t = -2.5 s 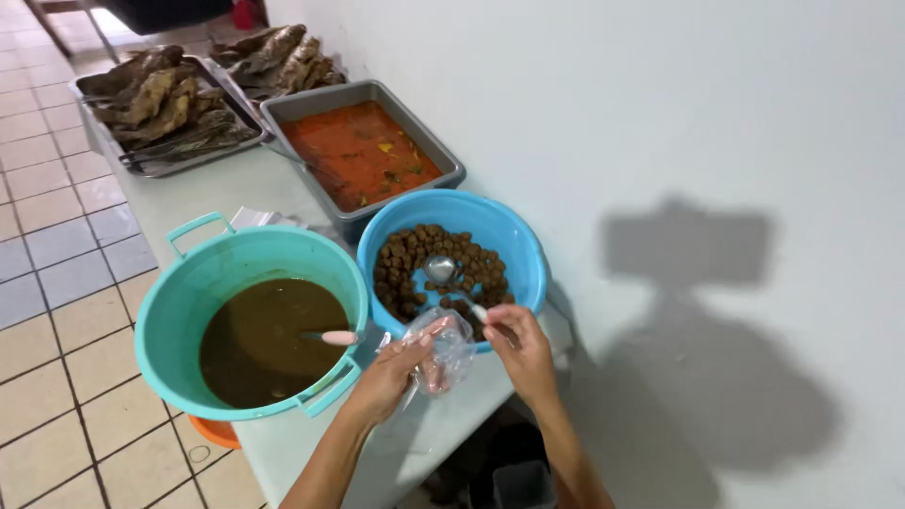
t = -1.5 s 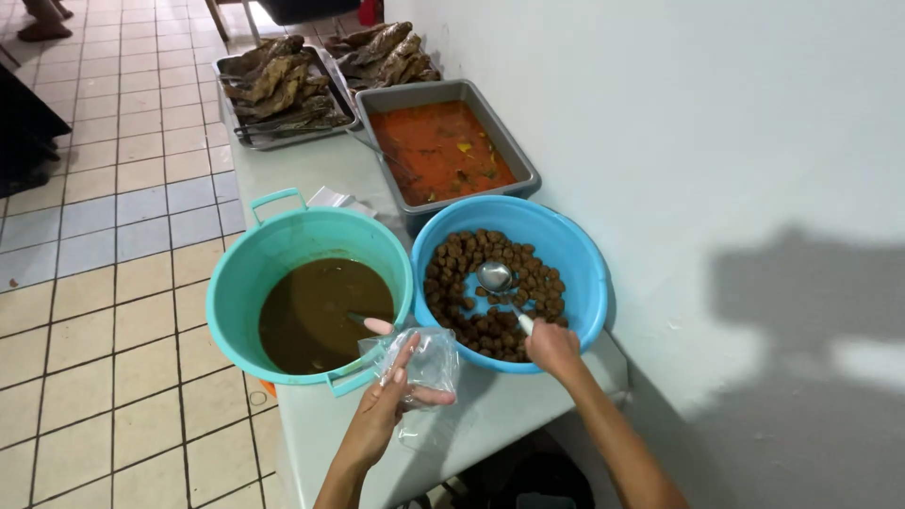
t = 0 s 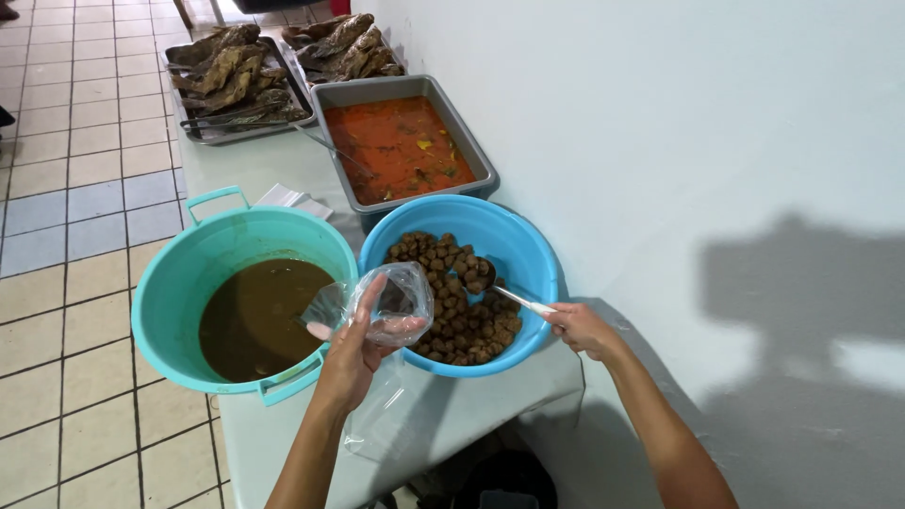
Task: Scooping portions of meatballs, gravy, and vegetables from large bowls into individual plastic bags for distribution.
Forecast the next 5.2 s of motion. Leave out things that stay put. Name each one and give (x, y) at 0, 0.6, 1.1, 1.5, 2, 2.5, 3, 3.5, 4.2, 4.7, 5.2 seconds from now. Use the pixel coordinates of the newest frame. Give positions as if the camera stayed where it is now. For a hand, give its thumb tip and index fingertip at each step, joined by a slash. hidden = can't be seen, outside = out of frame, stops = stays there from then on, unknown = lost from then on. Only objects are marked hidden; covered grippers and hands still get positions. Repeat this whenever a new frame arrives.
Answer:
metal ladle with white handle: (509, 294) (515, 302) (518, 301) (528, 295) (531, 291) (518, 269) (473, 303) (512, 294) (490, 306) (493, 271) (476, 285)
clear plastic bag: (385, 304) (398, 312) (400, 315) (412, 309) (427, 304) (444, 283) (410, 313) (412, 318) (431, 299) (397, 303) (396, 307)
left hand: (360, 307)/(381, 279) (379, 310)/(400, 287) (380, 312)/(401, 290) (401, 305)/(417, 288) (421, 290)/(430, 274) (401, 272)/(415, 250) (399, 314)/(387, 284) (400, 316)/(390, 288) (391, 285)/(402, 267) (340, 310)/(370, 280) (338, 316)/(368, 286)
right hand: (545, 314)/(537, 314) (544, 341)/(542, 327) (549, 338)/(545, 325) (557, 337)/(555, 318) (575, 339)/(565, 322) (562, 341)/(564, 301) (495, 323)/(494, 323) (543, 327)/(540, 316) (530, 364)/(532, 326) (504, 306)/(511, 285) (512, 309)/(504, 305)

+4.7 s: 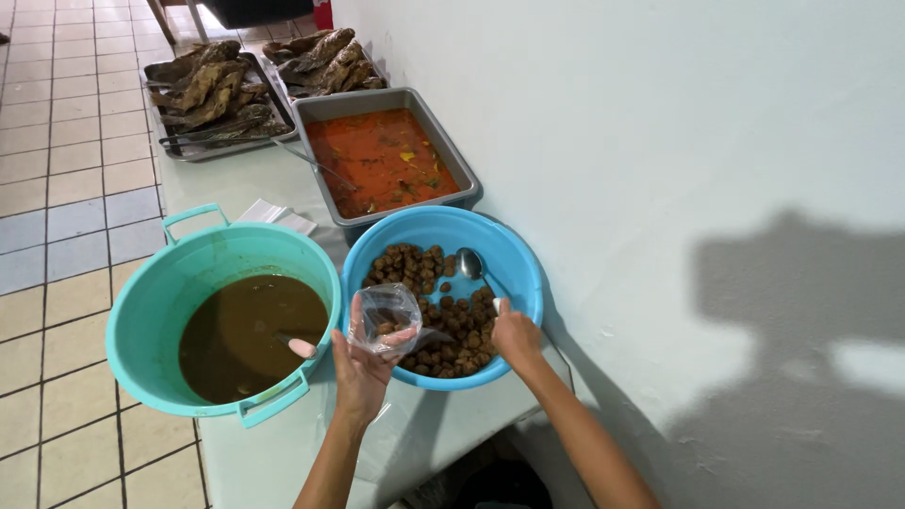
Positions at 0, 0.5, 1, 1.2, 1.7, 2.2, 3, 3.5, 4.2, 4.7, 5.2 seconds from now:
metal ladle with white handle: (485, 283) (468, 298) (473, 295) (470, 302) (501, 291) (503, 280) (460, 314) stops
clear plastic bag: (389, 320) (388, 323) (392, 324) (389, 326) (405, 321) (421, 318) (328, 409) stops
clear plastic bag: (379, 436) (379, 436) (379, 436) (379, 436) (379, 436) (379, 436) (379, 436) (374, 431) (411, 501) outside outside
left hand: (330, 330)/(361, 297) (329, 336)/(359, 303) (333, 337)/(361, 305) (329, 337)/(359, 306) (354, 324)/(381, 295) (361, 326)/(401, 290) (339, 454)/(305, 460) (404, 436)/(398, 423) (395, 433)/(403, 425) (371, 485)/(369, 466) outside
right hand: (498, 318)/(504, 296) (505, 321)/(497, 316) (490, 316)/(494, 311) (489, 318)/(487, 319) (546, 322)/(538, 314) (544, 343)/(547, 310) (387, 398)/(380, 386) (381, 397)/(376, 375) outside/(410, 503) (411, 444)/(403, 450) (326, 507)/(338, 503)

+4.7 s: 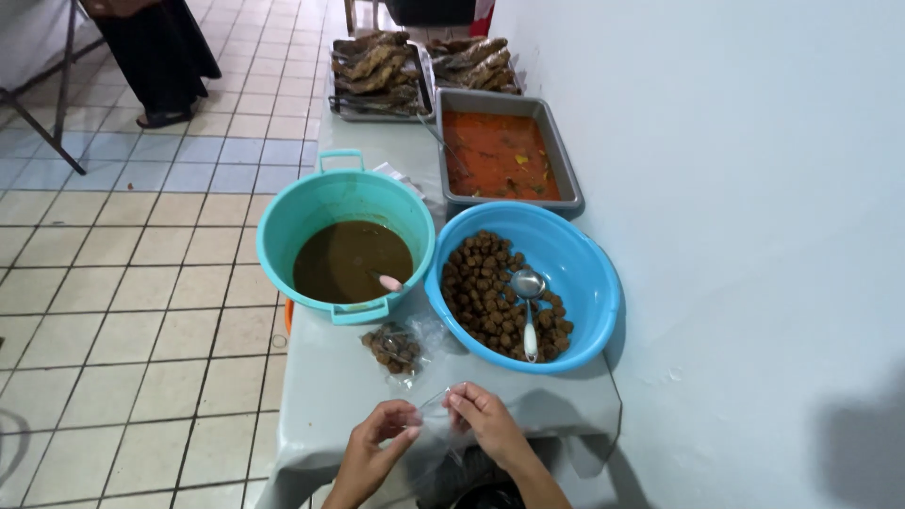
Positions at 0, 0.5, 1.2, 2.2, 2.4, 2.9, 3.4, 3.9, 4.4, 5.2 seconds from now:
metal ladle with white handle: (529, 311) (529, 311) (529, 311) (529, 311) (529, 311) (529, 311) (529, 311) (522, 313) (541, 295) (565, 304)
clear plastic bag: (437, 421) (260, 448) (196, 461) (452, 424) (466, 376) (515, 346) (442, 265) (422, 263) (415, 299) (466, 267)
left hand: (410, 422)/(413, 407) (341, 437)/(333, 434) (323, 423)/(325, 422) (444, 454)/(417, 453) (420, 381)/(407, 376) (471, 402)/(506, 402) (451, 346)/(472, 329) (432, 330)/(453, 316) (417, 343)/(437, 331) (482, 292)/(490, 283)
right hand: (454, 402)/(445, 407) (366, 429)/(375, 431) (355, 434)/(365, 445) (450, 463)/(474, 464) (502, 402)/(526, 417) (522, 350)/(519, 334) (478, 369)/(463, 361) (519, 338)/(548, 350) (553, 323)/(569, 333) (613, 338)/(609, 361)

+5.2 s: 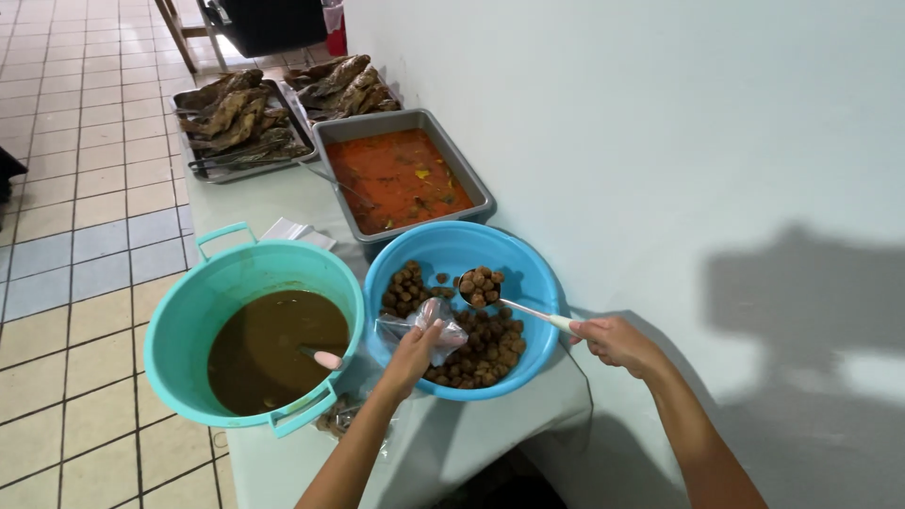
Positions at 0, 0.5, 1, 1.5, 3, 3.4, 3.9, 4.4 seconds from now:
metal ladle with white handle: (518, 305) (531, 320) (536, 310) (518, 321) (495, 310) (520, 292) (491, 293) (505, 294)
clear plastic bag: (424, 331) (430, 333) (422, 336) (434, 321) (404, 311) (433, 312) (413, 313) (410, 317)
left hand: (437, 324)/(440, 310) (437, 323)/(429, 303) (428, 330)/(423, 307) (417, 305)/(426, 290) (365, 314)/(376, 285) (407, 303)/(416, 286) (367, 314)/(387, 290) (363, 318)/(383, 295)
right hand: (572, 325)/(574, 347) (567, 351)/(576, 373) (566, 349)/(575, 362) (567, 376)/(564, 383) (529, 331)/(533, 349) (573, 334)/(570, 348) (505, 322)/(519, 326) (528, 317)/(539, 334)

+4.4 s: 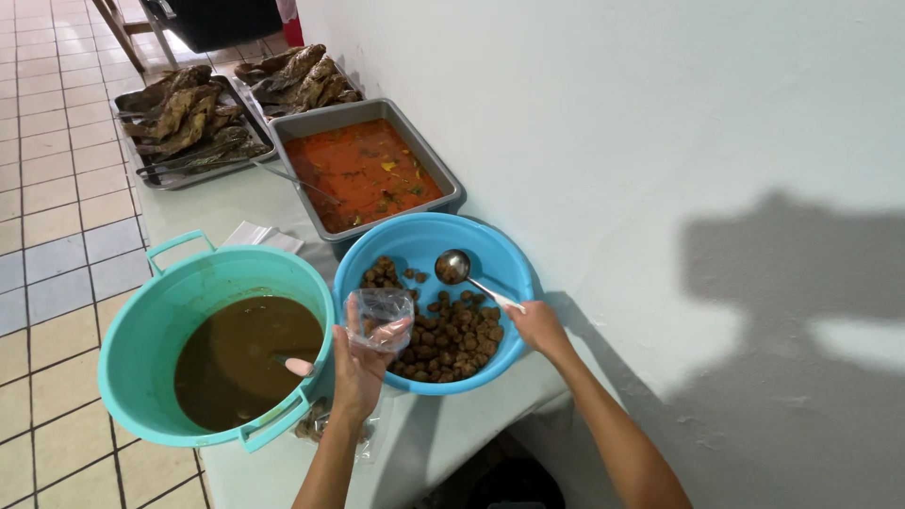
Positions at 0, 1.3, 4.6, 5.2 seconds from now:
metal ladle with white handle: (481, 286) (452, 298) (423, 326) (423, 326)
clear plastic bag: (382, 320) (368, 317) hidden outside
clear plastic bag: hidden hidden (279, 195) (378, 400)
left hand: (331, 325)/(353, 298) (315, 327)/(341, 293) (239, 442)/(273, 406) (378, 436)/(375, 391)
right hand: (505, 307)/(517, 322) (503, 317)/(501, 334) (305, 179)/(310, 184) (456, 483)/(445, 372)

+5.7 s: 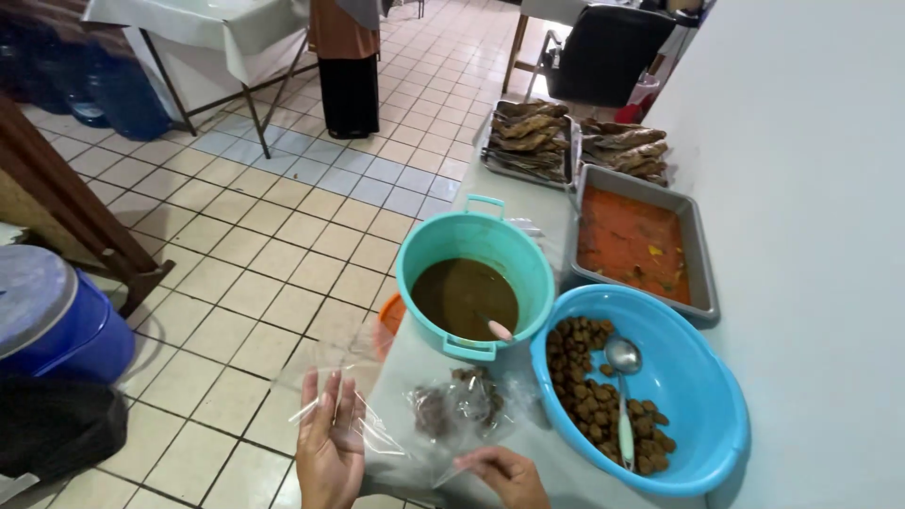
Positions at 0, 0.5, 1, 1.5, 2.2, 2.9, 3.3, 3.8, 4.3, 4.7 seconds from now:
metal ladle with white handle: (624, 396) (624, 396) (624, 396) (624, 396) (624, 396) (624, 396) (624, 396) (624, 396) (624, 396) (605, 392)
clear plastic bag: (361, 417) (366, 415) (377, 402) (378, 422) (402, 451) (412, 451) (443, 455) (511, 507) (514, 441) (515, 416)
left hand: (323, 398)/(310, 374) (359, 404)/(361, 401) (383, 381)/(405, 393) (381, 395)/(382, 399) (408, 417)/(403, 411) (384, 429)/(369, 433) (406, 423)/(412, 434) (509, 501)/(533, 494) (512, 491)/(509, 502) (501, 417)/(518, 394)
right hand: (468, 481)/(460, 473) (364, 413)/(366, 412) (358, 400)/(370, 385) (399, 409)/(396, 388) (402, 454)/(394, 438) (428, 464)/(457, 478) (490, 460)/(497, 452) (541, 472)/(543, 466) (517, 502)/(525, 504) (596, 439)/(608, 442)

